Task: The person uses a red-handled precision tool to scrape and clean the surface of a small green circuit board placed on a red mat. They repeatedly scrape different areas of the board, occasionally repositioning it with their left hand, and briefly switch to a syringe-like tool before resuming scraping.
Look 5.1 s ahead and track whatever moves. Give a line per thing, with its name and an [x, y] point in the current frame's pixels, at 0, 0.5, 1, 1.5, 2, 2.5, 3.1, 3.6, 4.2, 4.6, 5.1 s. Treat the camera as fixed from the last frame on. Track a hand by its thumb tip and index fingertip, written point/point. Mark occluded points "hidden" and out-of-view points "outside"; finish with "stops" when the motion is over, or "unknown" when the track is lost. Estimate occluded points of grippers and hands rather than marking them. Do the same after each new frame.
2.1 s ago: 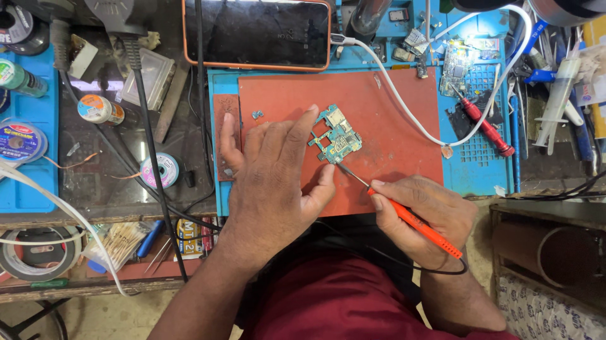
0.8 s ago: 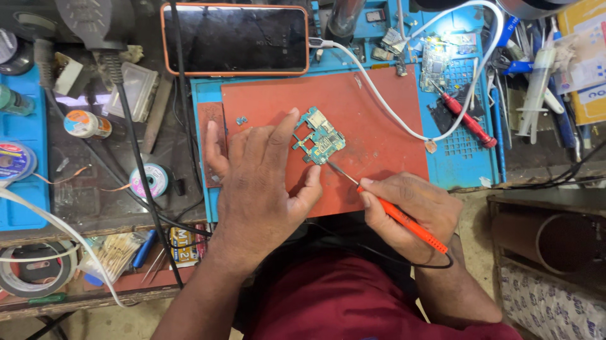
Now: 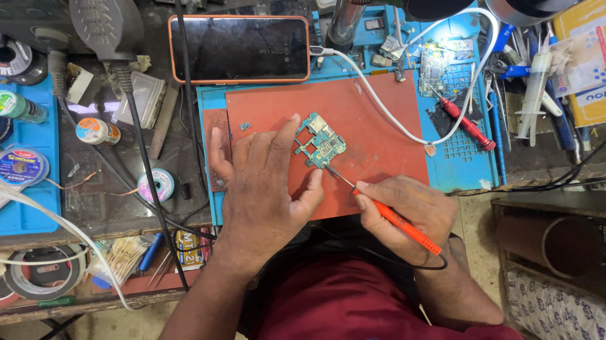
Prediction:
red-handled soldering iron: [384, 211] [382, 210] [383, 210] [383, 209] [399, 195] [393, 195] [394, 195] [398, 194] [397, 194] [401, 200] [390, 202]
right hand: [362, 194]/[364, 181] [359, 195]/[363, 180] [359, 194]/[362, 179] [360, 195]/[363, 180] [363, 184]/[371, 174] [357, 183]/[366, 174] [360, 181]/[367, 173] [362, 182]/[369, 173] [363, 181]/[371, 174] [366, 183]/[376, 177] [357, 183]/[367, 178]

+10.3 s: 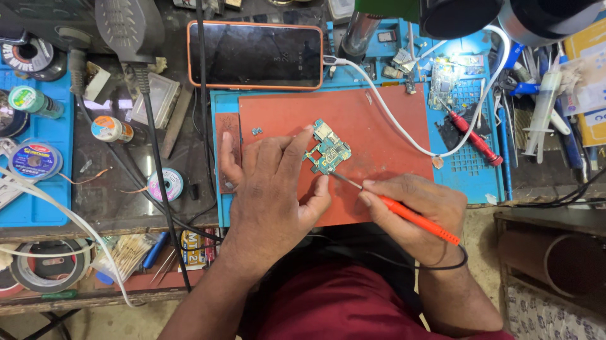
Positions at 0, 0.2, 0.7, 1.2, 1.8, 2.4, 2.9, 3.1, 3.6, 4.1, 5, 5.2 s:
small green circuit board: [329, 148] [328, 149] [327, 148] [327, 148] [344, 159] [346, 160] [345, 158] [347, 160] [348, 160] [349, 160] [342, 156] [344, 156]
red-handled soldering iron: [396, 208] [396, 208] [392, 208] [396, 209] [415, 204] [414, 203] [417, 207] [413, 203] [414, 202] [412, 202] [424, 219] [423, 220]
left hand: [323, 182]/[307, 129] [324, 184]/[309, 131] [323, 182]/[307, 129] [323, 183]/[307, 130] [317, 174]/[334, 107] [317, 176]/[334, 108] [317, 174]/[334, 108] [317, 175]/[335, 108] [320, 173]/[336, 108] [320, 174]/[337, 109] [340, 187]/[331, 113] [339, 188]/[331, 123]
right hand: [366, 196]/[372, 183] [365, 197]/[371, 185] [366, 196]/[371, 183] [368, 197]/[373, 184] [382, 195]/[385, 180] [379, 195]/[383, 180] [382, 196]/[386, 182] [381, 193]/[386, 179] [379, 193]/[384, 179] [380, 192]/[384, 178] [397, 200]/[403, 190] [393, 201]/[399, 190]

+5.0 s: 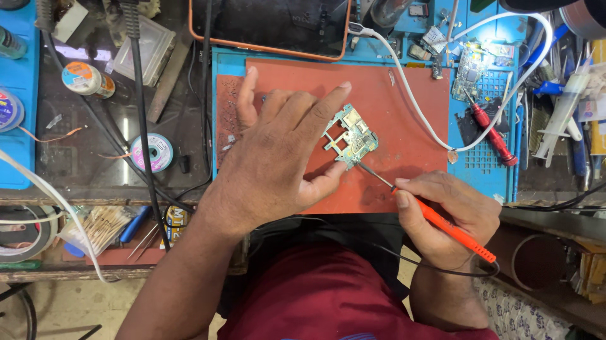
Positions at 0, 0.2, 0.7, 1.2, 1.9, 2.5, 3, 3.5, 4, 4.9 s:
left hand: [343, 169]/[346, 86] [341, 170]/[344, 98] [337, 173]/[341, 108] stops
right hand: [400, 188]/[407, 179] [395, 189]/[402, 178] [390, 191]/[398, 181] stops

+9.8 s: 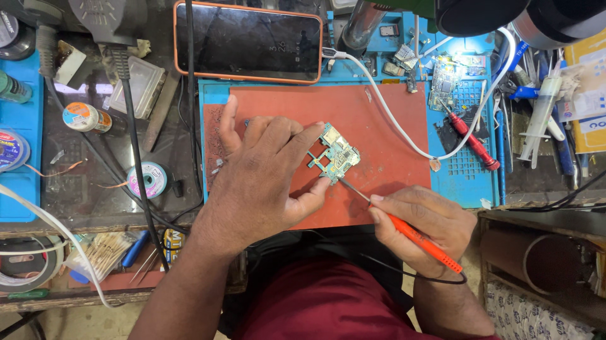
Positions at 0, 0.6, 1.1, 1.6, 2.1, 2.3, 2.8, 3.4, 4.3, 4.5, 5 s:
right hand: [375, 205]/[380, 195] [375, 204]/[380, 194] [375, 203]/[383, 194] [378, 204]/[384, 196] [373, 203]/[378, 194] [372, 202]/[379, 191] [372, 202]/[377, 193] [372, 202]/[377, 193] [372, 202]/[377, 193] [371, 203]/[376, 194] [388, 206]/[392, 191]

